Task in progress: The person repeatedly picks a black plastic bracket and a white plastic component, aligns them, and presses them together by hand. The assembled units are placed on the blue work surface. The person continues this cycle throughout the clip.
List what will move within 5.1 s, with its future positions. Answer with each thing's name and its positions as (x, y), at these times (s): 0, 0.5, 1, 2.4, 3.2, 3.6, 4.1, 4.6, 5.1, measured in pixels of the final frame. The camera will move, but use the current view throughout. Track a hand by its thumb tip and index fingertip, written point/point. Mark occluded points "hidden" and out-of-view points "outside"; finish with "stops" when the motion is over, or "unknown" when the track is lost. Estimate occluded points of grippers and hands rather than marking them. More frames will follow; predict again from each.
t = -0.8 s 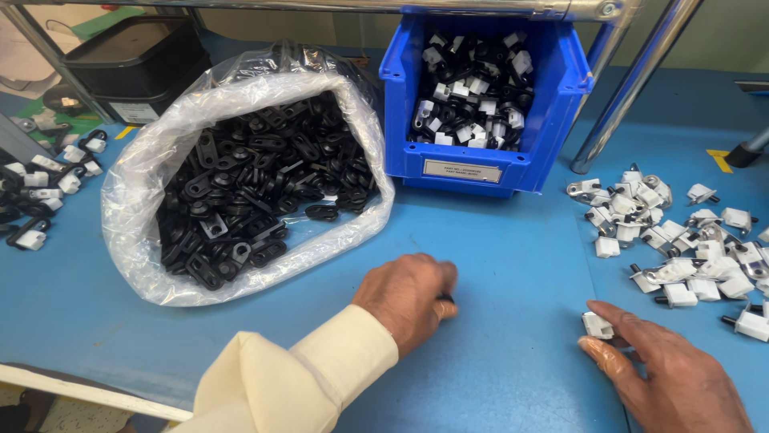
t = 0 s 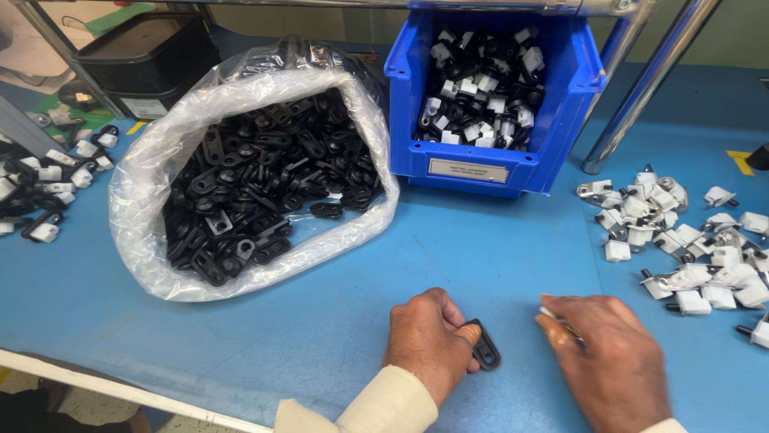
black plastic bracket: (482, 345) (492, 344) (520, 343) hidden (513, 332) (510, 338) (500, 329) (498, 322) (501, 331)
white plastic component with metal tab: (553, 315) (572, 319) (537, 329) (518, 325) (512, 309) (511, 307) (505, 311) stops
left hand: (479, 328)/(465, 329) (484, 331)/(467, 331) (511, 329)/(495, 330) (500, 334)/(485, 324) (515, 325)/(497, 338) (501, 322)/(492, 333) (505, 335)/(504, 315) (518, 338)/(491, 331) (511, 325)/(496, 344)
right hand: (545, 321)/(553, 298) (556, 328)/(574, 300) (535, 333)/(537, 320) (511, 335)/(513, 307) (520, 315)/(509, 299) (513, 313)/(508, 292) (506, 307)/(506, 308) (516, 307)/(514, 316) (514, 308)/(509, 316)

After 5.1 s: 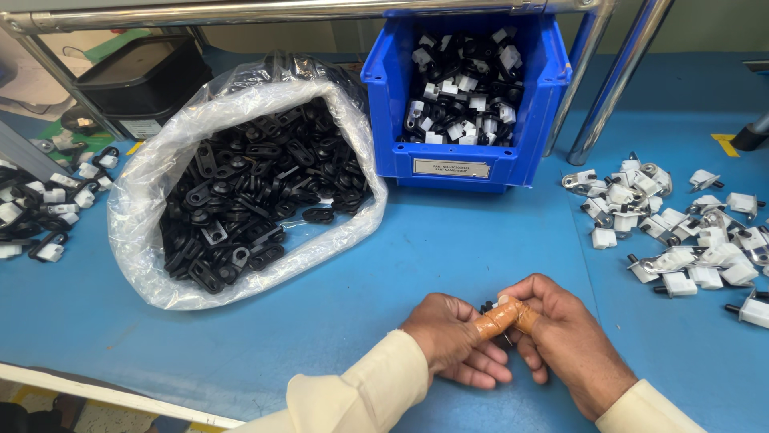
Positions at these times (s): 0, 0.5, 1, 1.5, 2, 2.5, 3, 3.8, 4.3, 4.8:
black plastic bracket: (495, 322) (501, 331) (477, 316) (498, 317) (498, 323) (488, 307) (486, 304) (486, 304) (500, 311) (500, 307)
white plastic component with metal tab: (500, 307) (505, 310) (485, 313) (488, 312) (490, 319) (481, 304) (480, 300) (483, 310) (501, 315) (505, 309)
left hand: (504, 316)/(491, 336) (501, 319)/(505, 340) (492, 331)/(485, 335) (499, 332)/(491, 297) (495, 335)/(489, 306) (486, 318)/(477, 293) (495, 310)/(472, 291) (492, 316)/(467, 292) (499, 315)/(495, 306) (506, 317)/(495, 315)
right hand: (507, 300)/(503, 308) (507, 305)/(506, 312) (504, 292)/(493, 299) (508, 311)/(506, 326) (506, 310)/(503, 322) (519, 320)/(507, 321) (523, 291)/(501, 318) (508, 305)/(507, 321) (534, 289)/(515, 306) (525, 301)/(516, 311)

